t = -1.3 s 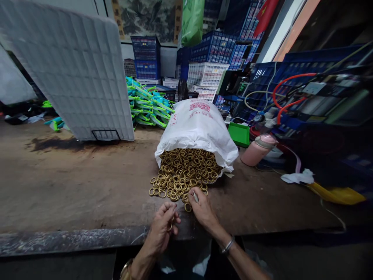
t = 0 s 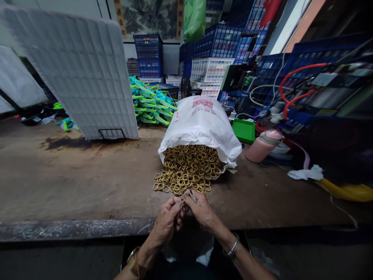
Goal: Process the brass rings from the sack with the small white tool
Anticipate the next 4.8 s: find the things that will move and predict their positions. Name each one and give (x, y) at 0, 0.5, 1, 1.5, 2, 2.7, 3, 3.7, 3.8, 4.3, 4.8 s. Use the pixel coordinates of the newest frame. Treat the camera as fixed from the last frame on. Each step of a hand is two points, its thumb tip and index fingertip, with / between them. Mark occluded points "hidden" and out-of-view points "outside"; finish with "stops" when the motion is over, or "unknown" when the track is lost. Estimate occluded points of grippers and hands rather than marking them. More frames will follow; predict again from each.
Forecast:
small white tool: (192, 195) (187, 204) (197, 194) (202, 195) (199, 195) (194, 199) (193, 200) (188, 208) (188, 208) (198, 195) (195, 194)
brass ring: (183, 202) (182, 203) (187, 212) hidden hidden hidden hidden hidden hidden hidden hidden
brass ring: hidden hidden (191, 202) (191, 202) (191, 203) (183, 201) (184, 205) (184, 203) (184, 203) (189, 210) hidden
left hand: (182, 200)/(181, 208) (182, 201)/(179, 207) (184, 208)/(180, 215) (177, 202)/(178, 204) (181, 202)/(180, 206) (184, 205)/(186, 207) (184, 202)/(184, 211) (185, 203)/(182, 210) (185, 204)/(182, 212) (187, 209)/(186, 215) (180, 203)/(181, 204)
right hand: (184, 194)/(185, 202) (192, 208)/(184, 207) (203, 201)/(196, 197) (202, 196)/(199, 193) (199, 195)/(197, 194) (185, 197)/(187, 202) (185, 198)/(187, 205) (193, 212)/(186, 211) (193, 213)/(185, 209) (204, 202)/(197, 197) (198, 195)/(198, 194)

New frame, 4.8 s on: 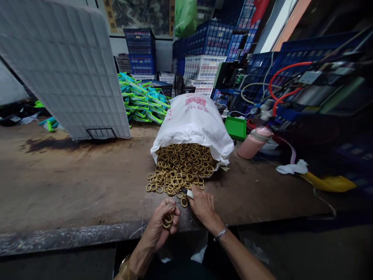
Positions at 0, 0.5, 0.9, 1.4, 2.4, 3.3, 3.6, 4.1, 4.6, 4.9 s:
small white tool: (189, 193) (193, 192) (190, 194) (186, 196) (178, 205) (203, 196) (202, 195) (191, 193) (187, 196) (185, 198)
bunch of brass rings: (168, 221) (169, 219) hidden hidden hidden (166, 218) (167, 216) (165, 209) hidden hidden
brass ring: (184, 202) (184, 201) (179, 205) (174, 203) (172, 203) hidden hidden hidden hidden hidden
brass ring: hidden hidden hidden hidden hidden (194, 205) (194, 205) (182, 201) (175, 202) (176, 203)
left hand: (173, 204)/(174, 205) (175, 202)/(175, 203) (178, 206)/(181, 204) (176, 204)/(175, 209) (173, 201)/(171, 207) (170, 202)/(170, 205) (169, 202)/(172, 204) (175, 204)/(177, 198) (173, 203)/(176, 206) (176, 203)/(175, 212)
right hand: (191, 194)/(192, 193) (186, 195)/(188, 198) (180, 199)/(180, 200) (176, 198)/(179, 204) (183, 209)/(176, 208) (201, 197)/(200, 197) (202, 196)/(199, 196) (183, 198)/(185, 200) (178, 196)/(180, 205) (176, 198)/(180, 205)

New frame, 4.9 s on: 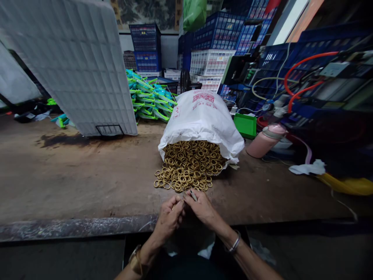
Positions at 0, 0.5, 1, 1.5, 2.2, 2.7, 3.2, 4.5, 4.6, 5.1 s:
small white tool: (194, 195) (195, 197) (186, 203) (185, 202) (201, 191) (197, 189) (199, 189) (189, 199) (187, 201) (186, 199)
brass ring: hidden hidden hidden hidden (192, 199) (192, 199) (191, 197) (183, 197) stops
left hand: (184, 200)/(184, 208) (181, 198)/(180, 206) (182, 200)/(180, 207) (183, 200)/(180, 207) (180, 200)/(180, 207) (176, 199)/(179, 201) (186, 200)/(186, 196) (181, 197)/(180, 203) stops
right hand: (184, 195)/(188, 202) (187, 195)/(188, 204) (192, 206)/(184, 203) (193, 205)/(186, 203) (204, 195)/(199, 191) (198, 191)/(198, 190) (194, 192)/(194, 192) (190, 202)/(186, 203) (191, 204)/(185, 203) (193, 204)/(185, 201)

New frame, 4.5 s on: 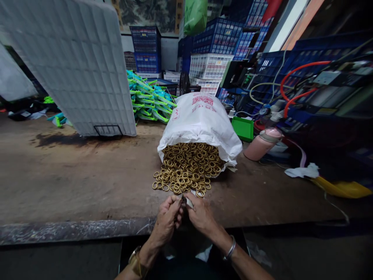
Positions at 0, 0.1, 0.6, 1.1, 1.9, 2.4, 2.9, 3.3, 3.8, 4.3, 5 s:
small white tool: (188, 201) (186, 203) (185, 202) (192, 197) (190, 199) (197, 198) (194, 204) (194, 212) (197, 212) (192, 219) (207, 205)
bunch of brass rings: hidden hidden hidden (172, 215) (170, 218) (172, 218) (174, 219) (176, 221) (177, 225) (179, 225) (189, 248)
brass ring: (182, 199) (182, 200) (181, 200) (183, 208) hidden hidden hidden hidden hidden hidden hidden
brass ring: hidden hidden hidden (190, 202) (189, 203) (188, 204) (185, 214) (184, 214) (187, 219) (190, 218) (202, 246)
left hand: (180, 199)/(179, 205) (180, 199)/(178, 204) (180, 200)/(178, 206) (181, 208)/(179, 213) (175, 203)/(175, 206) (180, 206)/(180, 203) (184, 214)/(188, 215) (184, 218)/(185, 220) (188, 219)/(187, 228) (191, 219)/(188, 225) (203, 245)/(199, 256)
right hand: (189, 204)/(185, 206) (189, 207)/(183, 206) (192, 206)/(184, 203) (198, 203)/(192, 203) (192, 202)/(191, 199) (188, 201)/(188, 203) (186, 214)/(185, 210) (185, 210)/(190, 216) (187, 210)/(189, 219) (199, 227)/(190, 221) (213, 212)/(206, 207)

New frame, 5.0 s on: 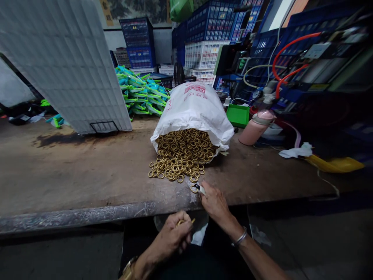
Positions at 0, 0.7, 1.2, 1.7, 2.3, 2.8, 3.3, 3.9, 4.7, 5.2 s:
small white tool: (200, 188) (194, 192) (198, 192) (192, 193) (191, 194) (191, 195) (184, 200) (183, 202) (180, 179) (183, 188)
brass ring: (194, 189) (192, 191) (190, 192) (180, 197) (181, 199) (180, 197) (179, 197) (178, 196) (166, 210) hidden
right hand: (205, 194)/(199, 191) (195, 194)/(195, 189) (193, 192)/(192, 196) (183, 193)/(185, 203) (182, 195)/(184, 200) (183, 193)/(182, 198) (189, 205)/(180, 202) (188, 205)/(180, 204) (185, 180)/(182, 179) (180, 189)/(177, 190)

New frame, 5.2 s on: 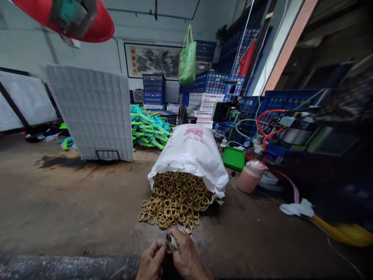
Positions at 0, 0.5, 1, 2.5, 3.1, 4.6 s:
small white tool: (173, 241) (175, 235) (177, 229) (171, 246) (168, 241) (162, 233)
brass ring: (167, 243) hidden hidden (165, 242) (163, 261) hidden

